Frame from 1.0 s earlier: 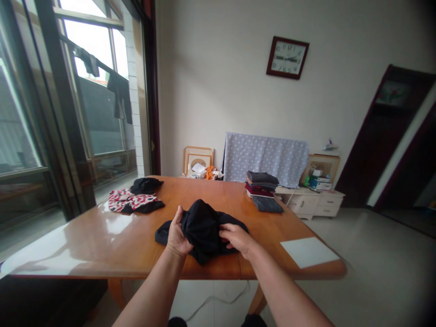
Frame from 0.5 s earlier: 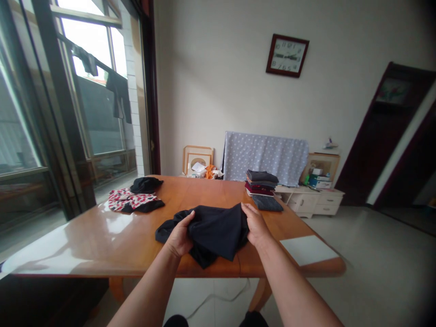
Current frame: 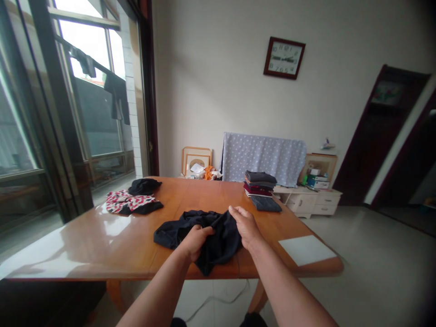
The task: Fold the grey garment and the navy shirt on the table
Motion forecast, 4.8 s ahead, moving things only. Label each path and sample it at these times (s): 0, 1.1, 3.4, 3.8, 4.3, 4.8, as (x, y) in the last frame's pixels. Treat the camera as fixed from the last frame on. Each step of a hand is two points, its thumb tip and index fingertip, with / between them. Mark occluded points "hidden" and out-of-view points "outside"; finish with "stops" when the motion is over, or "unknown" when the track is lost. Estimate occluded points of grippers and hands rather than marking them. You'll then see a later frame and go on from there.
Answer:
navy shirt: (206, 238) (218, 239) (218, 238) (218, 229) (221, 211) (210, 220)
left hand: (215, 232)/(215, 229) (195, 220)/(192, 217) (187, 221)/(186, 217) (182, 208)/(181, 217) unknown
right hand: (231, 208)/(231, 215) (274, 226)/(274, 227) (265, 244)/(262, 236) (258, 211)/(256, 216) (289, 197)/(270, 183) (239, 183)/(235, 178)

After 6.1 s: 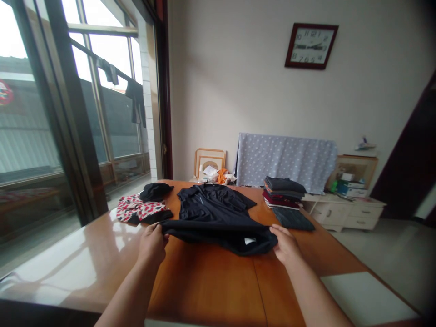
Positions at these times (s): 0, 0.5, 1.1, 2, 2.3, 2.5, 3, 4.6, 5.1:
navy shirt: (217, 218) (217, 225) (218, 229) (215, 234) (215, 238) (215, 238) (214, 231) (221, 274) (218, 158)
left hand: (164, 225)/(165, 224) (169, 250)/(171, 237) (152, 236)/(153, 236) (143, 250)/(146, 246) (146, 257)/(149, 249) (153, 262)/(148, 251) (143, 249)/(145, 248) unknown
right hand: (269, 228)/(272, 226) (267, 259)/(272, 251) (291, 247)/(290, 245) (295, 255)/(294, 247) (293, 260)/(292, 249) (292, 259)/(291, 248) (287, 248)/(282, 239) (316, 232)/(304, 227) (307, 128)/(315, 118)

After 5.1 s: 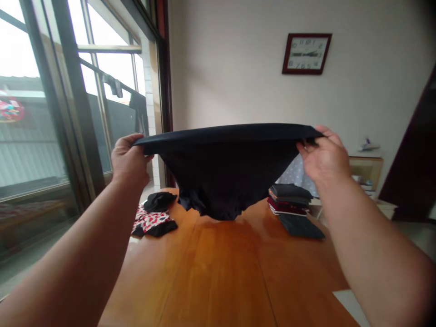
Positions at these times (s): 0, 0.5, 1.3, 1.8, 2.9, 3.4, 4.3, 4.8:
navy shirt: (223, 168) (223, 230) (224, 245) (225, 254) (225, 267) stops
left hand: (146, 145)/(142, 136) (161, 250)/(164, 238) (142, 272)/(143, 258) (141, 285)/(144, 285) (130, 304)/(137, 294) (160, 294)/(162, 290) (158, 301)/(158, 298) (158, 302)/(158, 297)
right hand: (312, 137)/(320, 127) (295, 247)/(292, 237) (312, 284)/(307, 268) (321, 307)/(312, 299) (333, 323)/(327, 309) (314, 303)/(309, 302) (320, 311)/(314, 314) (313, 305)/(315, 312)

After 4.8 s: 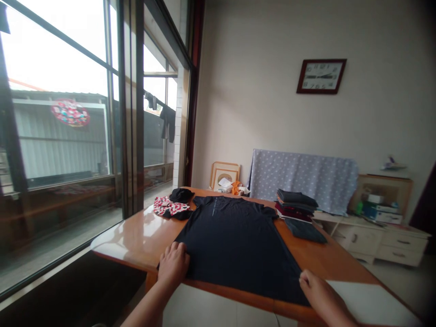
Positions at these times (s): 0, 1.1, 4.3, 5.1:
navy shirt: (235, 243) (220, 227) (243, 227) (228, 225)
left hand: (186, 254)/(185, 253) (194, 210)/(193, 212) unknown
right hand: (304, 281)/(305, 286) (225, 209)/(225, 211) (220, 197)/(222, 193) (197, 196)/(196, 197)

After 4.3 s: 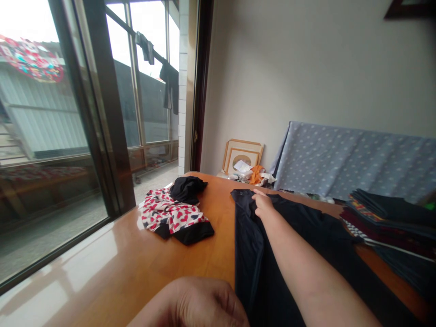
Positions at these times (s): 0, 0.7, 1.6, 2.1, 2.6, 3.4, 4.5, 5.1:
navy shirt: (300, 259) (280, 258) (285, 258) hidden hidden (281, 255) (280, 257) (282, 270)
right hand: (252, 195)/(253, 189) (213, 193)/(212, 195) (241, 201)/(241, 204) unknown

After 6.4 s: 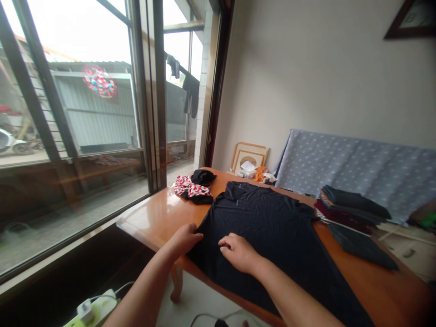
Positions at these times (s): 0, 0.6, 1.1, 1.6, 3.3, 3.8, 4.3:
navy shirt: (262, 241) (258, 239) (261, 238) (261, 238) (249, 229) (251, 227) hidden
left hand: (201, 237)/(196, 238) (193, 241)/(188, 238) (223, 244)/(219, 244) (257, 235)/(251, 235) (267, 224)/(267, 224) stops
right hand: (223, 249)/(218, 246) (238, 271)/(232, 262) (271, 283)/(264, 275) (315, 283)/(315, 287) (301, 204)/(304, 201) (300, 200)/(303, 198) unknown

